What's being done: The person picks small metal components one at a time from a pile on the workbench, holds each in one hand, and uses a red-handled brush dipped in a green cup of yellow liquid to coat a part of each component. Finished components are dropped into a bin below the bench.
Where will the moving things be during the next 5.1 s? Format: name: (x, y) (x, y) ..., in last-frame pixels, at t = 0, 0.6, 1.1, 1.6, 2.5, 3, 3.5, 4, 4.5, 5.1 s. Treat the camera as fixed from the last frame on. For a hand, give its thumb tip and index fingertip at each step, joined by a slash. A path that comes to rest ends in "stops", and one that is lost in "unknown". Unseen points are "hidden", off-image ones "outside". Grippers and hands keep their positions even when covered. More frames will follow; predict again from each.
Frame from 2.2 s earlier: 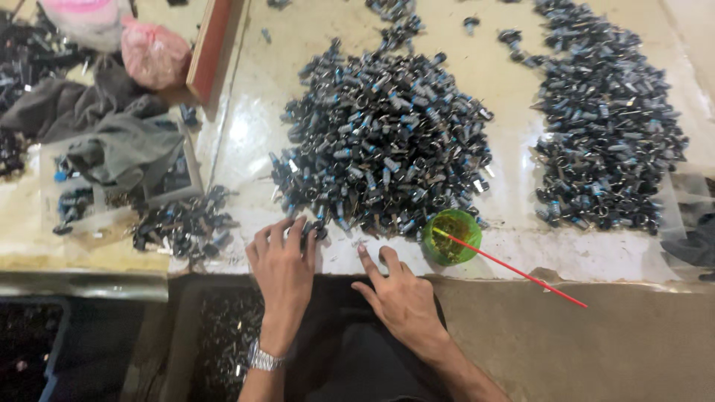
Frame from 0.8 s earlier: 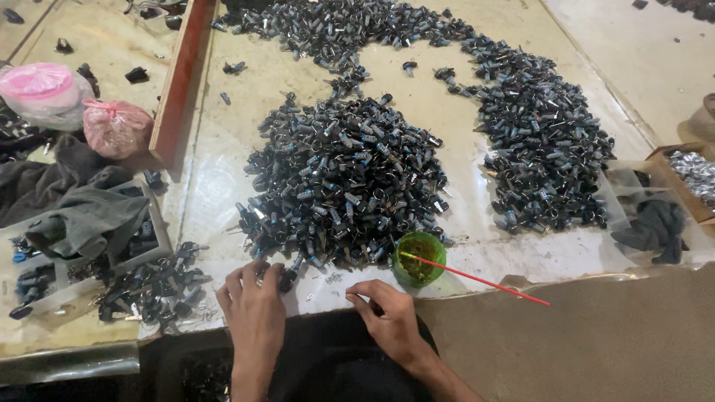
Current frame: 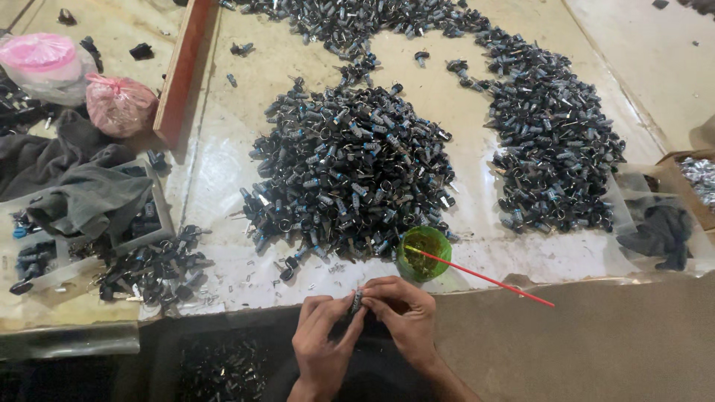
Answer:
red-handled brush: (479, 276) (479, 276) (479, 276) (450, 306) (479, 287) (471, 280) stops
lock cylinder with black key: (357, 300) (371, 302) (362, 303) (353, 304) (295, 317) hidden hidden hidden hidden hidden
lock cylinder with black key: (294, 262) (294, 262) (294, 262) (294, 262) (294, 262) (294, 268) (316, 285) (335, 291) (326, 288) (314, 287)
left hand: (360, 311)/(351, 295) (367, 322)/(371, 302) (361, 314)/(357, 296) (355, 316)/(344, 299) (299, 324)/(289, 310) (296, 277)/(285, 268) (322, 300)/(317, 281) (337, 304)/(330, 287) (329, 302)/(320, 281) (316, 301)/(309, 280)
right hand: (368, 300)/(367, 292) (379, 306)/(374, 292) (470, 292)/(471, 279) (477, 309)/(457, 307) (494, 289)/(477, 289) (348, 329)/(349, 302) (355, 294)/(346, 282) (349, 291)/(349, 281) (348, 313)/(336, 286) (334, 312)/(332, 274)

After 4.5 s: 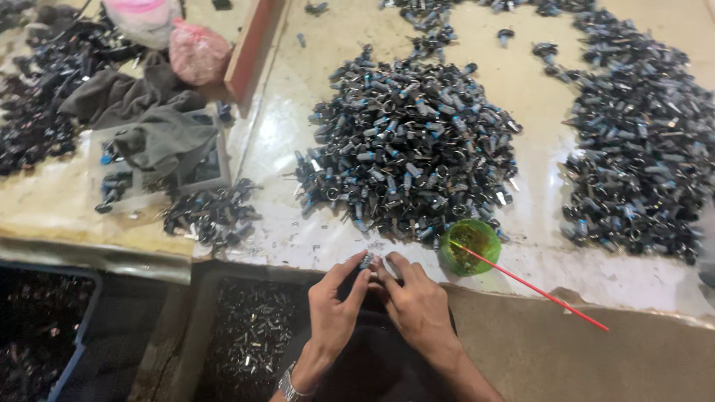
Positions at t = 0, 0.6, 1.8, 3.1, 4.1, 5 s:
lock cylinder with black key: (366, 261) (355, 258) (370, 271) (390, 293) (399, 298) (378, 249)
left hand: (366, 275)/(361, 253) (354, 272)/(350, 251) (366, 279)/(363, 263) (390, 296)/(390, 279) (399, 305)/(402, 281) (376, 260)/(378, 239)
right hand: (383, 290)/(376, 262) (371, 286)/(374, 249) (383, 263)/(386, 257) (405, 284)/(403, 281) (410, 288)/(406, 282) (423, 294)/(423, 285)

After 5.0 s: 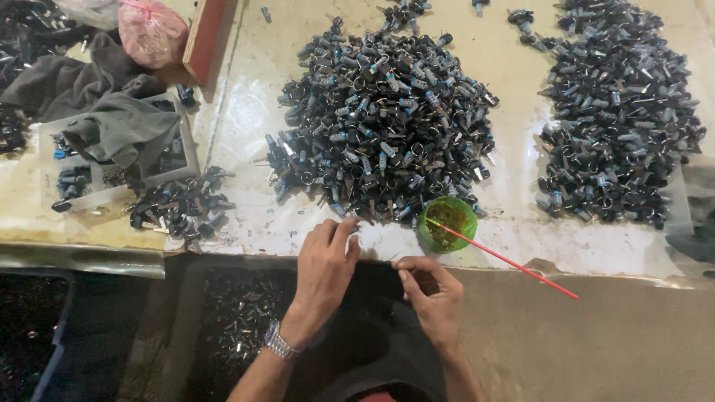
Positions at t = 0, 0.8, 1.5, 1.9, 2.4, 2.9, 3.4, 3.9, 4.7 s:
red-handled brush: (502, 258) (502, 258) (500, 260) (465, 277) (482, 280) (502, 261) (506, 252) stops
lock cylinder with black key: (354, 231) (395, 271) (379, 259) (377, 264) (378, 266) (288, 256) hidden hidden hidden
lock cylinder with black key: hidden (336, 213) (336, 213) (336, 213) (336, 213) (336, 213) (342, 229) (347, 245) (347, 253)
left hand: (354, 241)/(355, 220) (394, 287)/(390, 263) (377, 272)/(374, 250) (376, 277)/(367, 259) (377, 281)/(368, 261) (299, 272)/(294, 257) (322, 233)/(337, 217) (345, 257)/(349, 241) (350, 265)/(340, 247)
right hand: (403, 272)/(402, 264) (405, 274)/(407, 266) (513, 266)/(509, 254) (507, 286)/(487, 280) (518, 292)/(501, 288) (528, 265)/(510, 261) (363, 287)/(371, 260) (384, 269)/(384, 260) (360, 266)/(360, 237)

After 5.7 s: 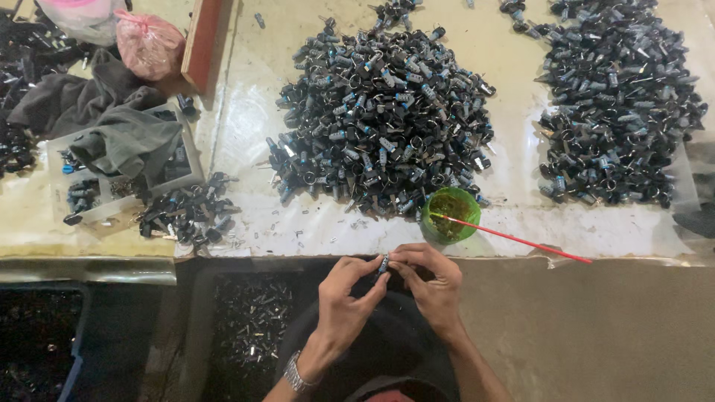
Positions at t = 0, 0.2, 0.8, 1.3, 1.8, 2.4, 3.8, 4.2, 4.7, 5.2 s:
red-handled brush: (511, 237) (511, 237) (509, 238) (472, 274) (482, 274) (502, 250) (507, 245) stops
lock cylinder with black key: (383, 265) (386, 263) (376, 255) (381, 267) (380, 265) (300, 247) hidden hidden hidden hidden
lock cylinder with black key: hidden hidden hidden hidden hidden hidden (324, 236) (338, 237) (332, 242) (351, 251)
left hand: (384, 277)/(378, 257) (384, 278)/(379, 260) (375, 267)/(371, 244) (380, 281)/(370, 261) (382, 278)/(373, 259) (317, 252)/(312, 243) (324, 243)/(332, 223) (341, 251)/(338, 228) (337, 254)/(331, 231) (354, 263)/(346, 242)
right hand: (395, 265)/(396, 257) (397, 266)/(399, 257) (513, 251)/(510, 236) (506, 282)/(490, 278) (516, 281)/(499, 276) (511, 248)/(498, 245) (361, 266)/(361, 234) (358, 270)/(359, 227) (366, 235)/(371, 221) (377, 250)/(376, 240)

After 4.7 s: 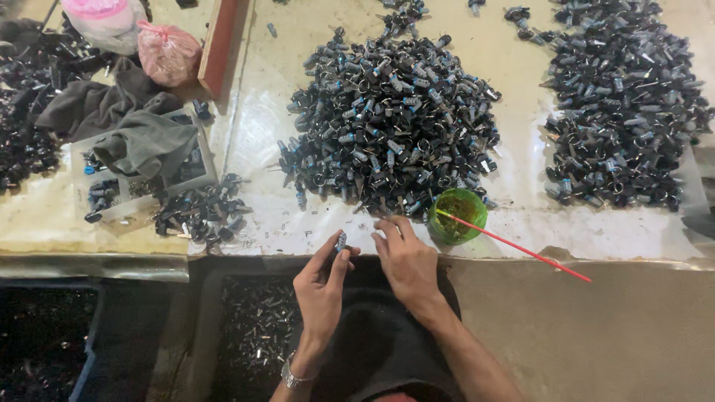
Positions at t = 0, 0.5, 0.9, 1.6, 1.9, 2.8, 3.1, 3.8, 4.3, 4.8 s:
red-handled brush: (514, 246) (514, 246) (514, 246) (514, 246) (533, 267) (491, 270) (497, 254) (481, 251) stops
lock cylinder with black key: (341, 242) (359, 251) (380, 264) (372, 259) (391, 271) (378, 272) (306, 256) hidden hidden hidden
lock cylinder with black key: (302, 198) (302, 198) (302, 198) (302, 198) (302, 198) (302, 198) (302, 198) (280, 231) (320, 244) (364, 254)
left hand: (345, 254)/(340, 232) (362, 263)/(354, 242) (383, 275)/(375, 257) (377, 272)/(372, 249) (388, 282)/(383, 263) (376, 285)/(365, 267) (308, 257)/(302, 247) (288, 239)/(276, 226) (324, 247)/(325, 240) (370, 261)/(365, 248)
right hand: (374, 236)/(379, 223) (385, 251)/(383, 240) (392, 263)/(391, 254) (492, 259)/(499, 249) (540, 266)/(521, 257) (522, 284)/(510, 271) (506, 253)/(497, 249) (378, 271)/(385, 244) (390, 247)/(383, 236) (388, 260)/(387, 250)

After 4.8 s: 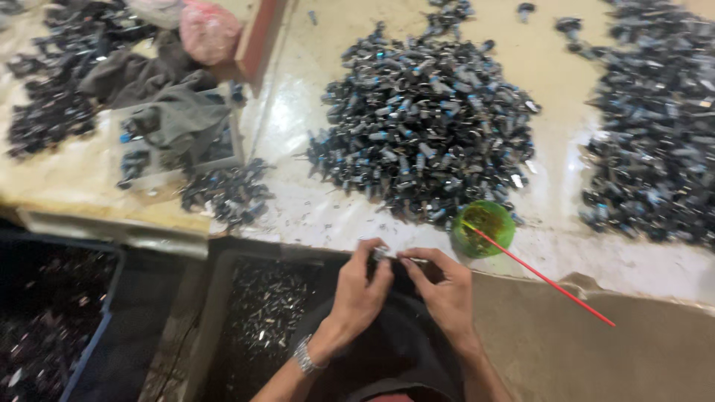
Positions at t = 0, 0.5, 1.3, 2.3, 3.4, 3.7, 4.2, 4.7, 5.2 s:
red-handled brush: (538, 274) (538, 274) (538, 274) (538, 274) (491, 289) (506, 292) (543, 281) (539, 273) (539, 273)
lock cylinder with black key: (384, 254) (400, 287) (397, 276) (421, 278) (410, 268) (411, 269) (354, 266) hidden hidden
left hand: (388, 262)/(385, 247) (394, 291)/(394, 277) (407, 278)/(407, 279) (420, 293)/(416, 268) (408, 282)/(403, 260) (409, 283)/(403, 261) (356, 277)/(350, 260) (353, 194)/(340, 190) (325, 205)/(321, 196)
right hand: (406, 263)/(406, 252) (412, 278)/(410, 267) (413, 288)/(415, 282) (432, 279)/(434, 271) (529, 309)/(515, 300) (538, 311)/(523, 303) (564, 294)/(547, 287) (445, 287)/(445, 281) (386, 277)/(394, 241)

